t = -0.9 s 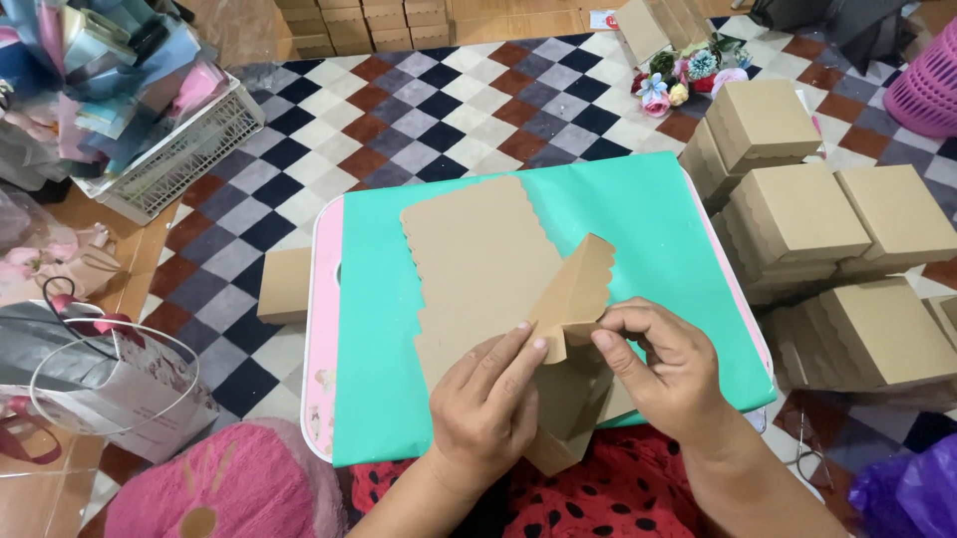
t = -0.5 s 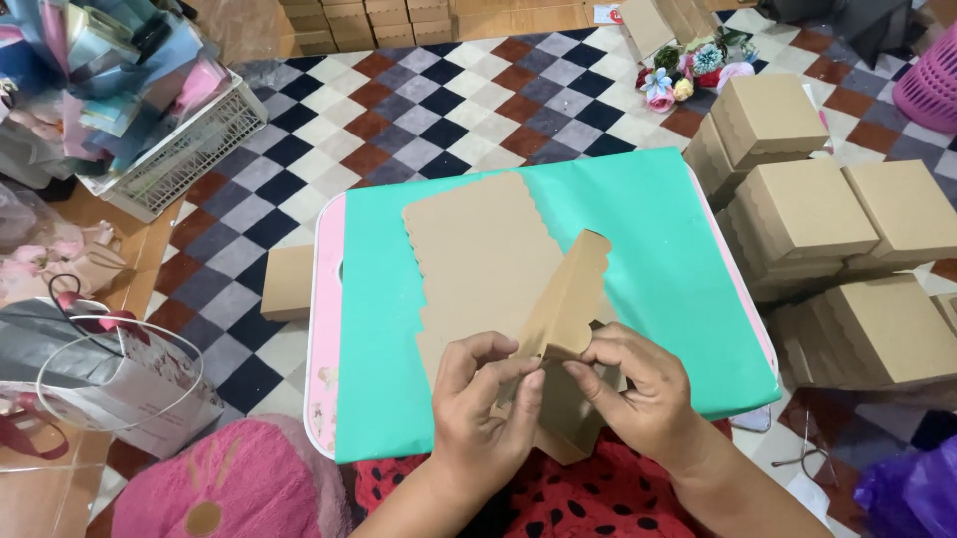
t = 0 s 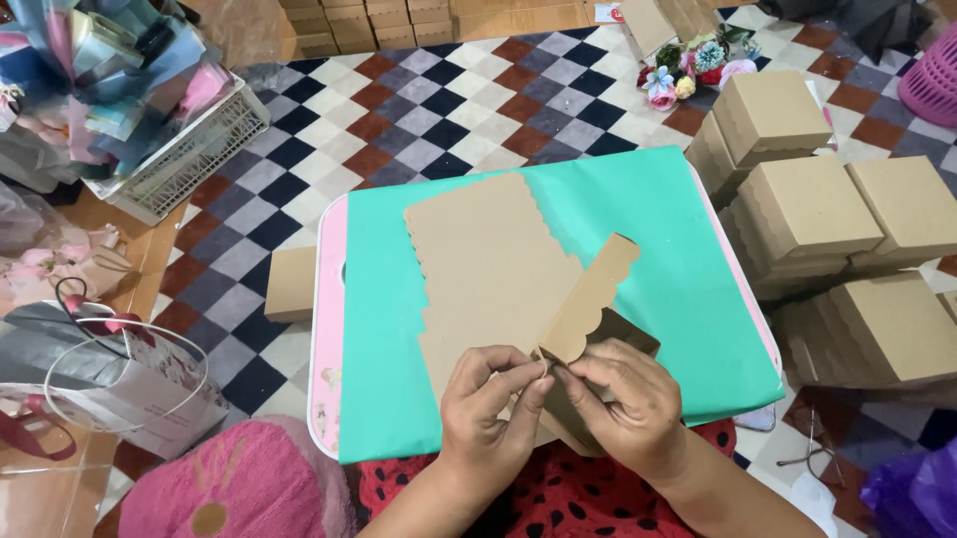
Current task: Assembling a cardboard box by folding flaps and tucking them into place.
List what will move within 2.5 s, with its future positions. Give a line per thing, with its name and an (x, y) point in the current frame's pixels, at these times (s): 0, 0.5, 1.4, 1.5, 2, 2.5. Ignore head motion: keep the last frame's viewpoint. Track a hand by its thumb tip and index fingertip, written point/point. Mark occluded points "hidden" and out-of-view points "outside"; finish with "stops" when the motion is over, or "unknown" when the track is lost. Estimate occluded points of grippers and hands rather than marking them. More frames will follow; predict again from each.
brown cardboard box with scalloped lid: (588, 351) (597, 350) (601, 354) (601, 356) (616, 365) (629, 374)
left hand: (545, 379)/(543, 368) (543, 378)/(540, 363) (544, 378)/(524, 371) (541, 381)/(527, 378) (563, 402)/(544, 389) (542, 365)/(535, 354)
right hand: (560, 370)/(570, 371) (556, 375)/(563, 376) (573, 371)/(559, 366) (563, 380)/(556, 366) (560, 391)/(555, 385) (555, 370)/(560, 339)

